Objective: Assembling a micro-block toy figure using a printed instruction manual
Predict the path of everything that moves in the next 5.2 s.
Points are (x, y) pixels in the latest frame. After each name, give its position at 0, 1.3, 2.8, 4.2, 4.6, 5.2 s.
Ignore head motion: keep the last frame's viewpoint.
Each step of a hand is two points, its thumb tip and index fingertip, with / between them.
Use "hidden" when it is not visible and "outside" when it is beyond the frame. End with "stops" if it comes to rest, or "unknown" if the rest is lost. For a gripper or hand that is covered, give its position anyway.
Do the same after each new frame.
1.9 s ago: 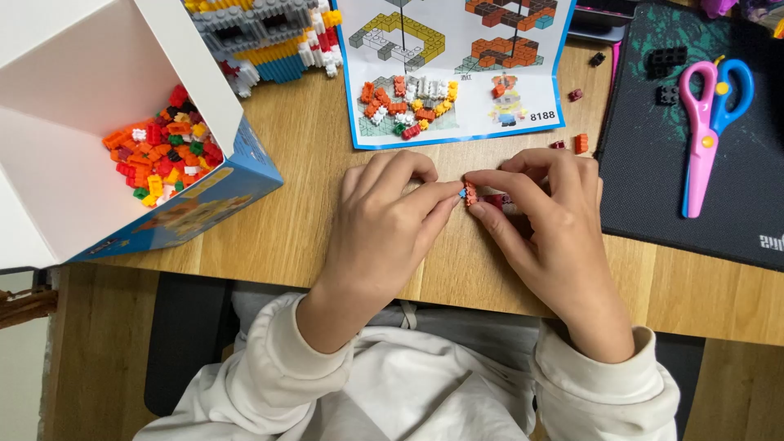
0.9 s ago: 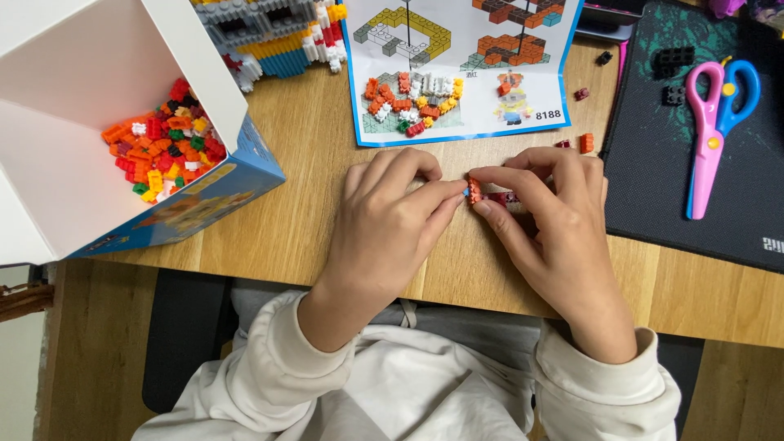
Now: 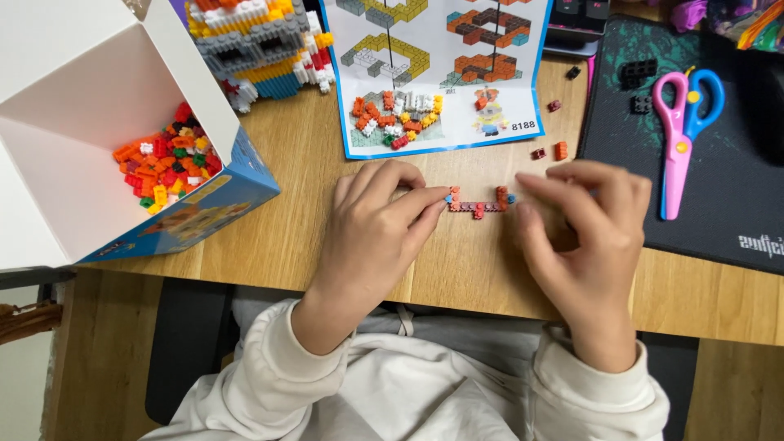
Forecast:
tiny maroon brick: (554, 105) (554, 105) hidden (484, 177) (479, 184) (485, 190)
left hand: (441, 203)/(443, 198) (463, 229)/(459, 181) (478, 218)/(476, 211) (489, 178)/(489, 173) (484, 181)/(488, 171) (486, 181)/(492, 180)
right hand: (528, 198)/(525, 178) (519, 205)/(525, 190) (512, 207)/(511, 191) (509, 214)/(513, 183) (509, 211)/(514, 179) (508, 207)/(511, 178)

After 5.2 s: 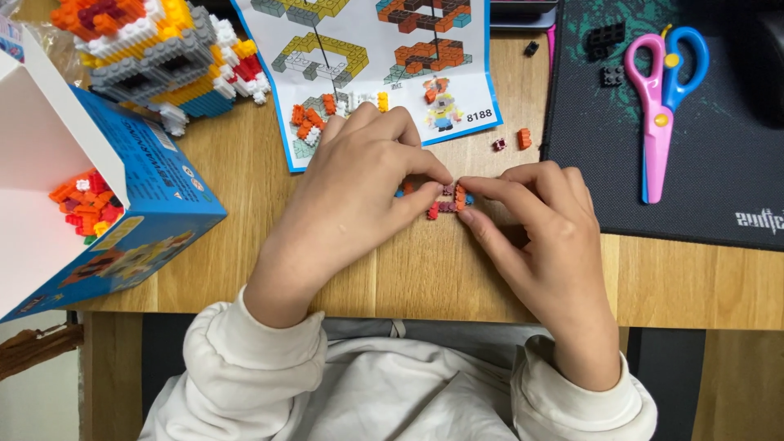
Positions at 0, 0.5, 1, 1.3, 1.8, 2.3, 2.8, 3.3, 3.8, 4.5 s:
small orange, maroon and blue block assembly: (439, 206) (437, 207) (438, 207) (438, 207) (438, 207) (431, 215) (426, 215) (453, 193) (463, 185) (429, 242)
tiny maroon brick: (499, 145) (499, 145) (499, 145) (499, 145) (499, 145) (499, 145) (499, 145) (499, 145) (508, 143) (442, 214)
left hand: (439, 185)/(448, 182) (443, 187)/(441, 191) (442, 185)/(440, 189) (440, 183)/(438, 192) (442, 183)/(438, 194) (444, 184)/(435, 190) (439, 186)/(433, 188) (422, 189)/(429, 185) (453, 205)/(450, 205) (424, 218)/(430, 206)
right hand: (466, 210)/(465, 179) (462, 209)/(459, 179) (465, 209)/(462, 180) (465, 209)/(462, 180) (465, 212)/(463, 179) (454, 214)/(455, 189) (457, 226)/(445, 212) (515, 160)/(505, 139) (507, 152)/(501, 135) (443, 222)/(438, 213)

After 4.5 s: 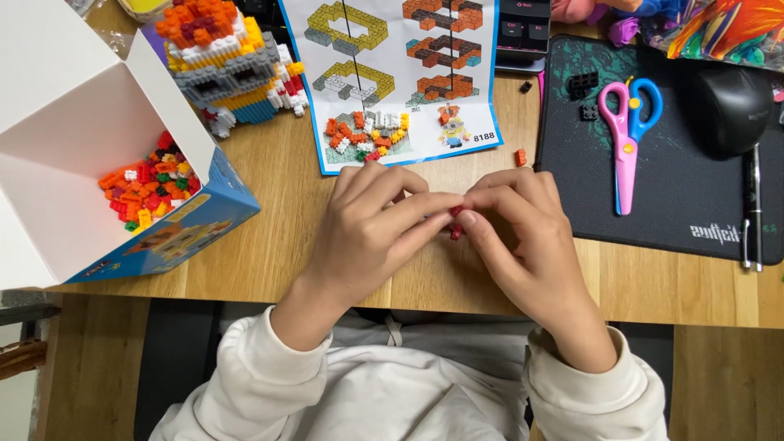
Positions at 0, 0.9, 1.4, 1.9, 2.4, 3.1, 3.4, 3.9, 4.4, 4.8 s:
tiny maroon brick: (457, 212) (457, 211) (467, 250) (455, 209) (447, 196) (445, 203) stops
left hand: (448, 209)/(456, 196) (453, 204)/(452, 203) (470, 245)/(453, 244) (435, 213)/(433, 203) (440, 212)/(429, 205) (437, 219)/(430, 198) (438, 219)/(429, 200) (440, 216)/(427, 207) stops
right hand: (464, 212)/(459, 206) (459, 213)/(463, 198) (470, 260)/(469, 243) (460, 207)/(462, 199) (451, 197)/(447, 186) (447, 204)/(448, 193) (450, 204)/(449, 195) (450, 204)/(448, 193) (452, 197)/(465, 209) (483, 192)/(481, 170)

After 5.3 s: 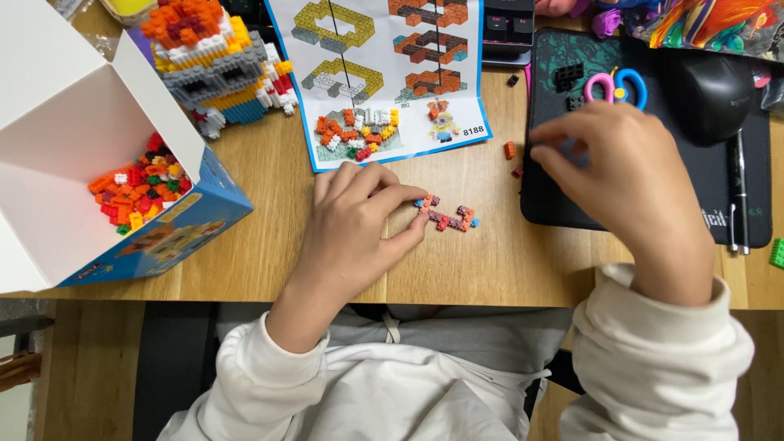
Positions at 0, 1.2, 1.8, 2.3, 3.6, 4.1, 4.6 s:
blue and white cardboard box of blocks: (122, 184) (122, 184) (122, 184) (122, 184) (122, 184) (122, 184) (116, 222)
small orange, maroon and blue block assembly: (446, 218) (447, 217) (441, 201) (443, 197) (441, 200) (430, 216) hidden
tiny maroon brick: (435, 200) (439, 196) (445, 184) (454, 183) (451, 185) (438, 200) hidden
tiny maroon brick: (516, 173) (489, 189) (474, 211) (464, 213) (458, 216) hidden hidden
left hand: (424, 213)/(423, 199) (464, 241)/(456, 220) (448, 229)/(446, 219) (445, 223)/(450, 216) (444, 227)/(446, 220) (205, 331)/(148, 375) (176, 284)/(30, 208)
right hand: (541, 154)/(535, 145) (494, 193)/(493, 180) (478, 216)/(479, 202) (470, 218)/(470, 207) (465, 214)/(465, 201) (439, 187)/(443, 174) (138, 189)/(104, 196)

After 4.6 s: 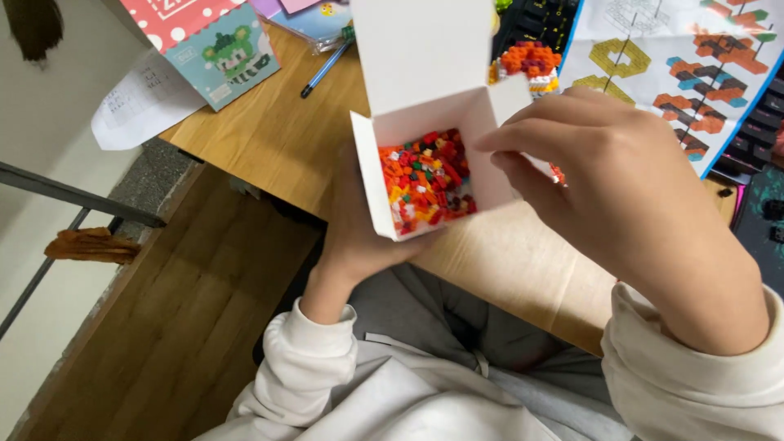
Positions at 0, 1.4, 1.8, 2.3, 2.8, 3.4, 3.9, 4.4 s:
blue and white cardboard box of blocks: (435, 169) (470, 197) (478, 201) (475, 211) (462, 210) (486, 226) (497, 231) (476, 220)
left hand: (443, 231)/(375, 136) (468, 243)/(406, 145) (474, 259)/(408, 150) (472, 268)/(404, 165) (487, 267)/(396, 169) (495, 286)/(436, 171) (492, 279)/(433, 179) (463, 287)/(396, 185)
right hand: (513, 154)/(489, 149) (491, 173)/(488, 194) (517, 190)/(524, 207) (578, 245)/(588, 234) (505, 208)/(532, 234) (496, 198)/(491, 207) (508, 210)/(521, 214) (614, 222)/(619, 199)

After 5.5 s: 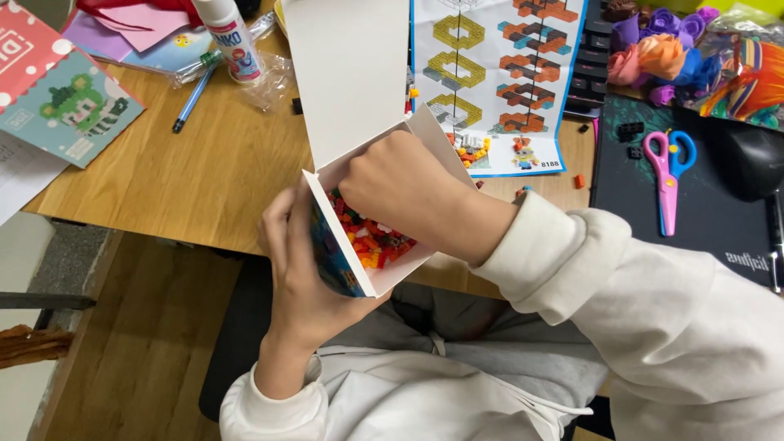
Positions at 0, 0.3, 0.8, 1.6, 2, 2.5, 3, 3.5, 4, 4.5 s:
blue and white cardboard box of blocks: (370, 220) (375, 219) (378, 220) (362, 215) (369, 217) (361, 217) (357, 212) (352, 218) (358, 219) (252, 183)
left hand: (394, 266)/(303, 182) (397, 263)/(309, 178) (402, 265)/(318, 183) (378, 271)/(292, 194) (374, 278)/(287, 196) (373, 276)/(289, 190) (381, 261)/(296, 185) (389, 262)/(294, 193) (390, 263)/(299, 201) (293, 229)/(229, 190)
right hand: (378, 177)/(389, 203) (383, 181)/(392, 201) (381, 183)/(390, 201) (496, 186)/(488, 180) (461, 203)/(436, 197) (364, 185)/(371, 201) (361, 191)/(377, 197) (349, 201)/(354, 212) (329, 207)/(340, 219) (582, 183)/(577, 174)

